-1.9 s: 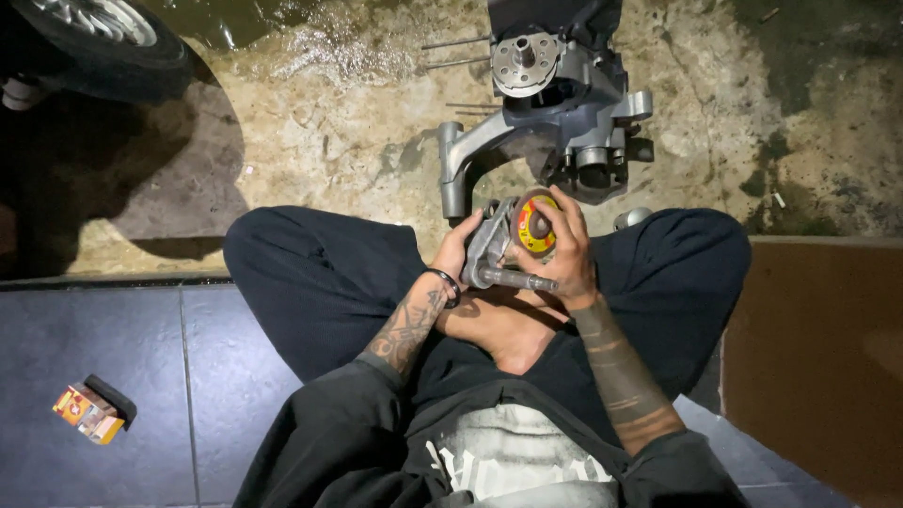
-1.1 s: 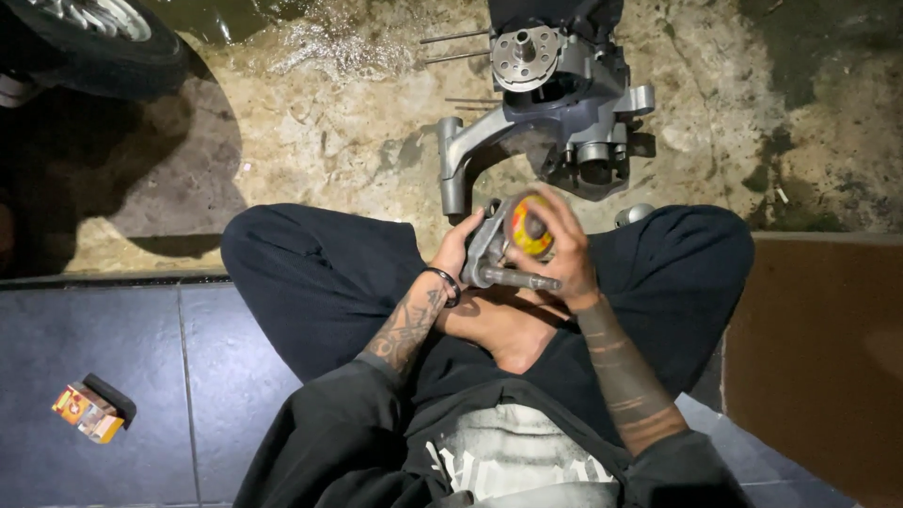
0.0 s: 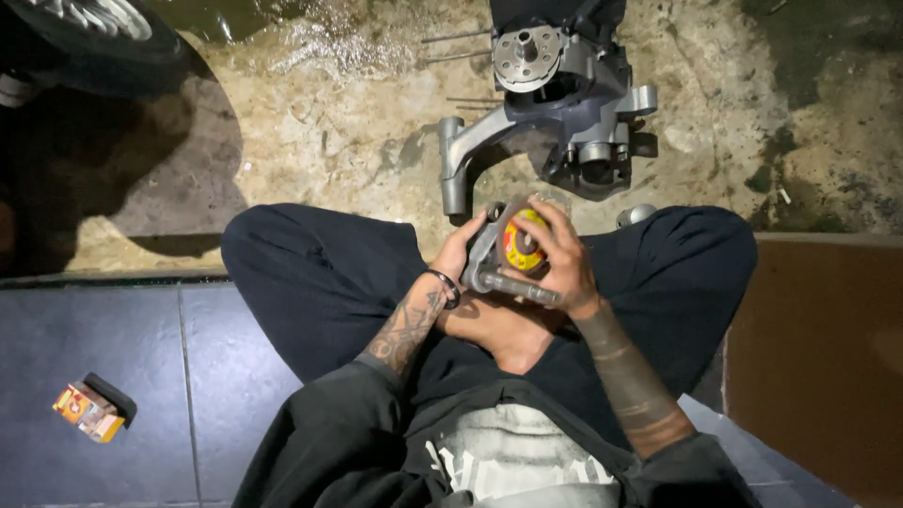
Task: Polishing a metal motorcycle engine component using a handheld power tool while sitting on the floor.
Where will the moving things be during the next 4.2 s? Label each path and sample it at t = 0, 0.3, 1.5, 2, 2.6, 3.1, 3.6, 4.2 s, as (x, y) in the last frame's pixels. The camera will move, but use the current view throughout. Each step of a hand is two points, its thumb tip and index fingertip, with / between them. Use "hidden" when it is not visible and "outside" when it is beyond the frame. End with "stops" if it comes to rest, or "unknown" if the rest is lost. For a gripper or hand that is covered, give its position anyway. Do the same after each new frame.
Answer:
silver metal bracket with axle shaft: (485, 248) (487, 249) (492, 246) (498, 247) (495, 245) (493, 249) (500, 248) (521, 250)
yellow-labelled abrasive disc: (525, 241) (531, 236) (550, 206) (567, 195) (556, 222) (535, 247) (552, 227) (574, 240)
left hand: (493, 207)/(502, 222) (494, 212)/(504, 226) (484, 218)/(494, 229) (490, 222)/(501, 234) (488, 221)/(499, 233) (496, 217)/(506, 228) (502, 225)/(504, 228) (515, 270)/(515, 224)
right hand: (503, 264)/(522, 211) (508, 263)/(525, 212) (534, 222)/(553, 183) (554, 207)/(575, 173) (529, 251)/(557, 195) (508, 277)/(528, 224) (533, 252)/(545, 203) (594, 267)/(560, 227)

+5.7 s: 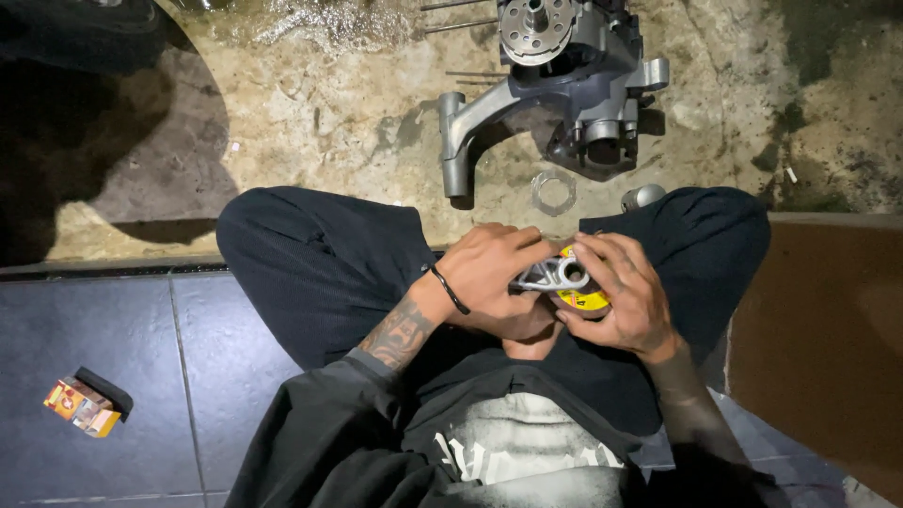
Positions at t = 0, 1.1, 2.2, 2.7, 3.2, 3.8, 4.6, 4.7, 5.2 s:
silver metal bracket with axle shaft: (546, 275) (532, 236) (509, 217) stops
yellow-labelled abrasive disc: (584, 288) (581, 255) (543, 240) (542, 246) (540, 251) (550, 235) (545, 242) (539, 251) (546, 237)
left hand: (537, 298)/(558, 254) (506, 193)/(506, 212) (486, 169)/(479, 184) (486, 169)/(482, 186) stops
right hand: (555, 313)/(570, 247) (553, 284)/(592, 217) (514, 266)/(554, 191) (516, 270)/(554, 193) (515, 276)/(551, 201) (524, 257)/(567, 187) (521, 266)/(557, 191) (519, 277)/(548, 196) (521, 267)/(556, 187)

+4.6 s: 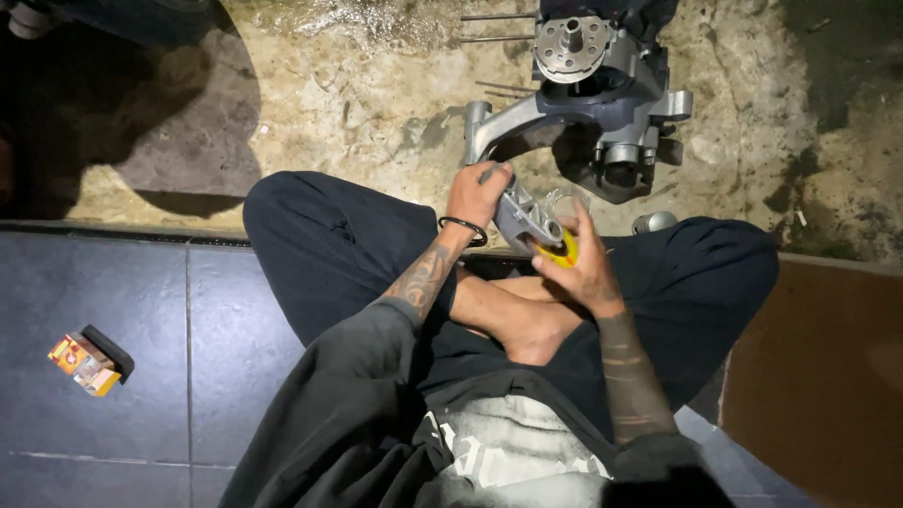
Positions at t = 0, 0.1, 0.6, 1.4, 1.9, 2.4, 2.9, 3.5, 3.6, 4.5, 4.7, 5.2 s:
yellow-labelled abrasive disc: (557, 247) (550, 255) (558, 242) (561, 241) (560, 242) (550, 254) (543, 260) (556, 249) (551, 253) (543, 259) (553, 253) (561, 241)
right hand: (531, 267)/(574, 199) (528, 278)/(564, 203) (531, 269)/(573, 195) (535, 266)/(575, 197) (532, 263)/(576, 196) (527, 278)/(565, 203) (524, 293)/(555, 208) (533, 270)/(574, 199) (532, 276)/(569, 200) (525, 291)/(555, 199) (532, 279)/(567, 199) (536, 265)/(578, 193)

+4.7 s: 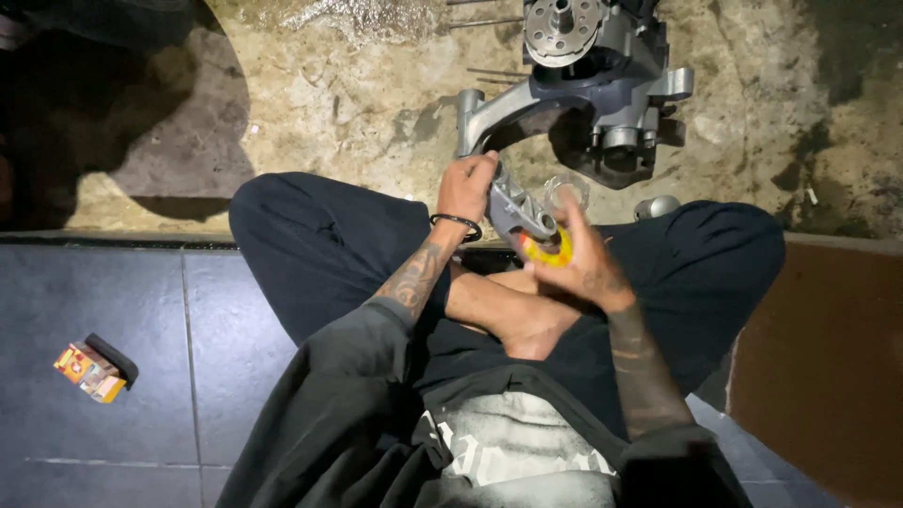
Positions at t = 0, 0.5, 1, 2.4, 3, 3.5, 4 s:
yellow-labelled abrasive disc: (546, 246) (555, 233) (552, 237) (559, 231) (553, 234) (554, 236) (543, 249)
right hand: (524, 274)/(559, 190) (529, 258)/(571, 182) (528, 260)/(567, 186) (533, 258)/(576, 181) (527, 263)/(567, 182) (531, 262)/(571, 184) (526, 276)/(560, 190)

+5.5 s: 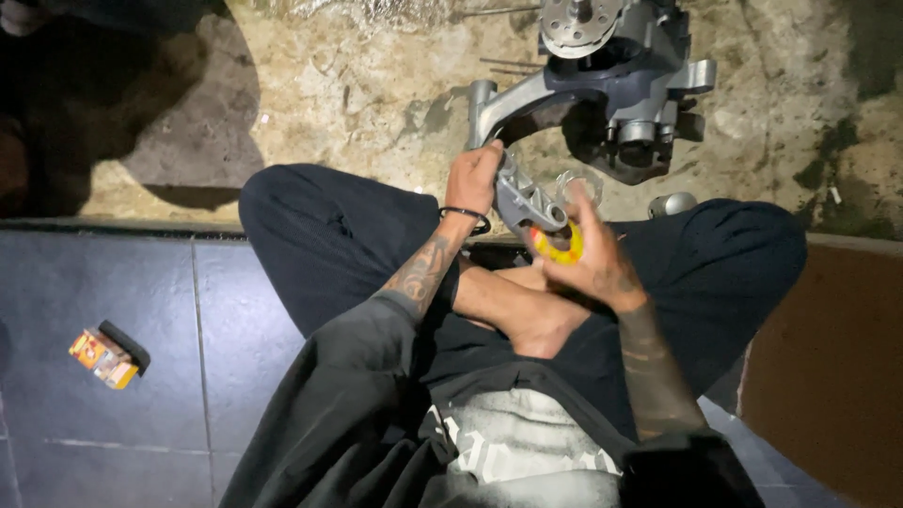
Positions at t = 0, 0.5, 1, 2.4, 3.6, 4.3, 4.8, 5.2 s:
right hand: (537, 267)/(573, 183) (538, 259)/(583, 181) (538, 259)/(581, 182) (535, 257)/(579, 182) (520, 272)/(555, 183) (528, 257)/(575, 177) (527, 260)/(575, 178) (524, 274)/(558, 186)

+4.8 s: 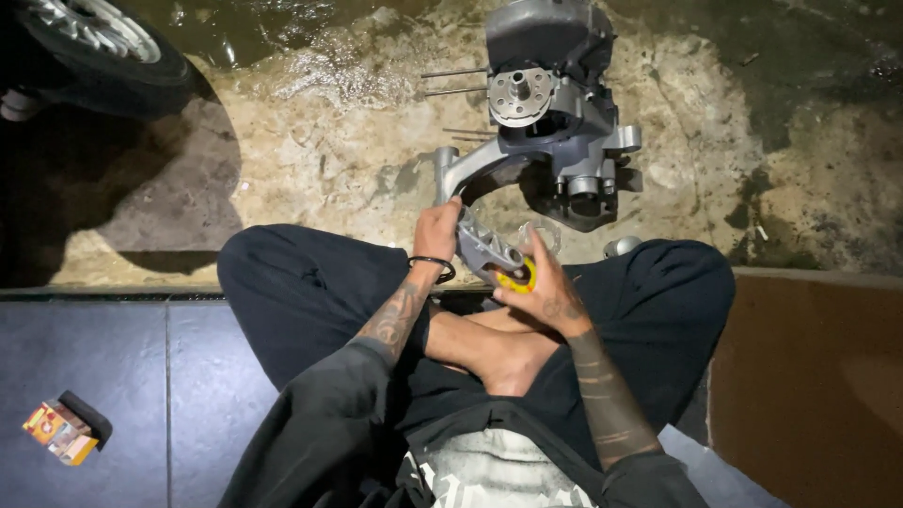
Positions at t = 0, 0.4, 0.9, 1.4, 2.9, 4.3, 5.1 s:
yellow-labelled abrasive disc: (515, 274) (509, 287) (515, 281) (518, 272) (503, 288) (503, 288) (510, 280)
right hand: (494, 302)/(530, 226) (491, 315)/(516, 234) (495, 308)/(523, 229) (497, 298)/(530, 226) (485, 316)/(513, 230) (485, 314)/(511, 230) (490, 302)/(523, 230)

